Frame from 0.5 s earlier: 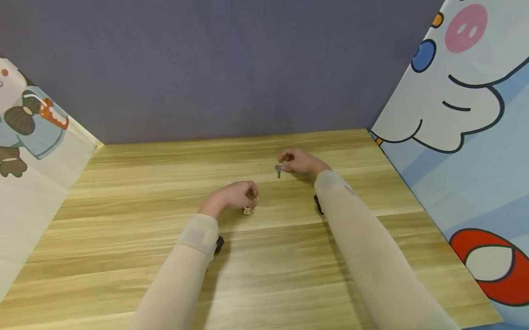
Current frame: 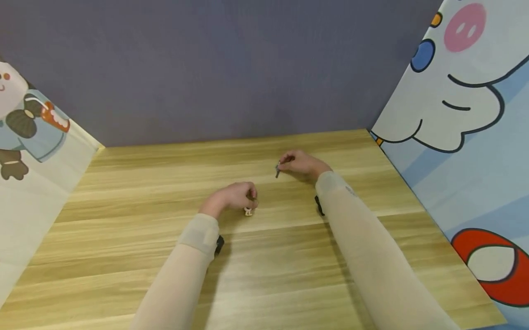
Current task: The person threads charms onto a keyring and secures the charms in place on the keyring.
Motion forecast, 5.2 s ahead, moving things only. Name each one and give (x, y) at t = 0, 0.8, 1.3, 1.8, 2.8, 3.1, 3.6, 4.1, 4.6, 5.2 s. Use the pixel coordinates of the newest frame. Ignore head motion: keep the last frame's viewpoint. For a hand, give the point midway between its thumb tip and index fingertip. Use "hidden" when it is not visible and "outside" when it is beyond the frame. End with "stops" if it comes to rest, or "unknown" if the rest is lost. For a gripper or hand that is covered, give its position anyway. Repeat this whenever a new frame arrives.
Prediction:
green and white charm keychain: (249, 210) (246, 206) (249, 187) (254, 170) (258, 173) (260, 171) (262, 170) (263, 184) (264, 193) (265, 193)
small silver key on a ring: (278, 171) (281, 170) (293, 158) (297, 159) (285, 176) (280, 179) (274, 180) (275, 187) (277, 196) (277, 198)
left hand: (257, 204) (254, 198) (248, 179) (249, 161) (254, 164) (256, 166) (260, 168) (259, 181) (259, 189) (259, 187)
right hand: (282, 167) (284, 165) (296, 151) (294, 151) (277, 167) (273, 169) (267, 169) (266, 178) (266, 186) (266, 187)

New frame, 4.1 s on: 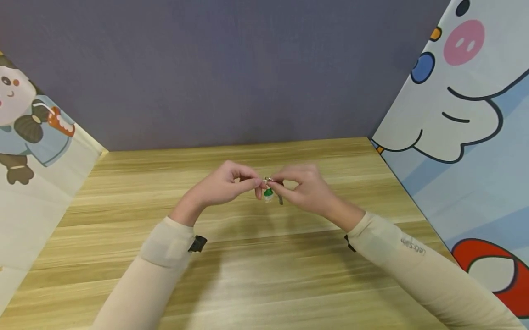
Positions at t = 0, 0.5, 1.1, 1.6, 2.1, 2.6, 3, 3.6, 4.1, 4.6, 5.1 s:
small silver key on a ring: (280, 195) (282, 204) (282, 206) (280, 202) (281, 196) (284, 190) (283, 194) (281, 195) (280, 192) (279, 195) (281, 197)
left hand: (264, 189) (263, 196) (264, 195) (266, 188) (266, 182) (265, 177) (267, 178) (269, 180) (274, 179) (275, 187) (271, 185)

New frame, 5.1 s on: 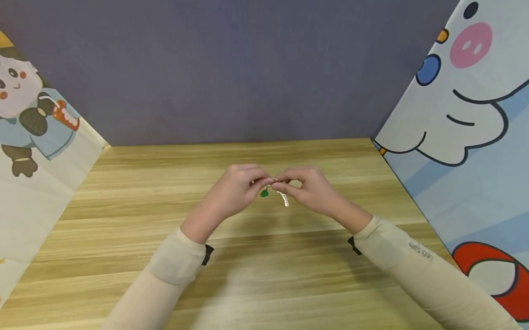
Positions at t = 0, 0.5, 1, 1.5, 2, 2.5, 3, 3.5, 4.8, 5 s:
green and white charm keychain: (264, 193) (269, 194) (272, 192) (271, 194) (275, 206) (273, 201) (277, 193) (272, 184) (274, 189) (274, 193)
small silver key on a ring: (284, 196) (285, 196) (284, 192) (285, 191) (291, 198) (291, 195) (289, 188) (280, 183) (288, 188) (289, 190)
left hand: (275, 184) (266, 185) (267, 180) (271, 180) (274, 187) (272, 182) (273, 177) (268, 169) (274, 170) (274, 173)
right hand: (274, 187) (275, 188) (277, 181) (278, 178) (282, 191) (281, 185) (282, 178) (277, 170) (281, 177) (280, 180)

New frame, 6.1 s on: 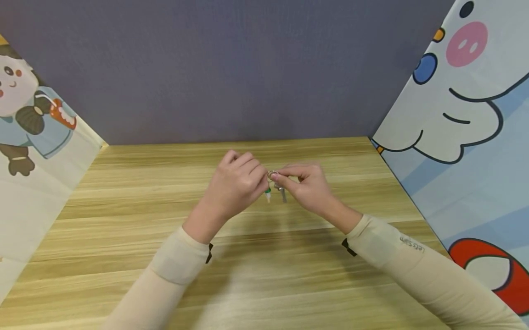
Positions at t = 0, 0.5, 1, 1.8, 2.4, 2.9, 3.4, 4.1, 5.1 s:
green and white charm keychain: (268, 191) (271, 186) (273, 184) (266, 180) (267, 185) (265, 184) (265, 176) (255, 187) (254, 193)
small silver key on a ring: (282, 190) (283, 187) (282, 186) (279, 188) (279, 190) (279, 189) (287, 180) (293, 185) (295, 193)
left hand: (264, 172) (267, 170) (268, 170) (263, 171) (263, 172) (264, 170) (268, 177) (266, 190) (257, 197)
right hand: (273, 178) (275, 174) (276, 171) (274, 175) (274, 178) (273, 179) (278, 182) (291, 184) (290, 196)

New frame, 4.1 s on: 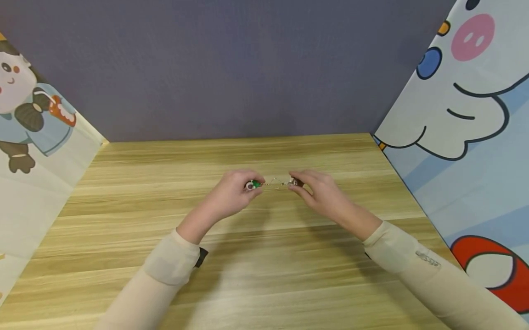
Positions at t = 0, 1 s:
left hand: (266, 188) (258, 195)
right hand: (291, 182) (291, 193)

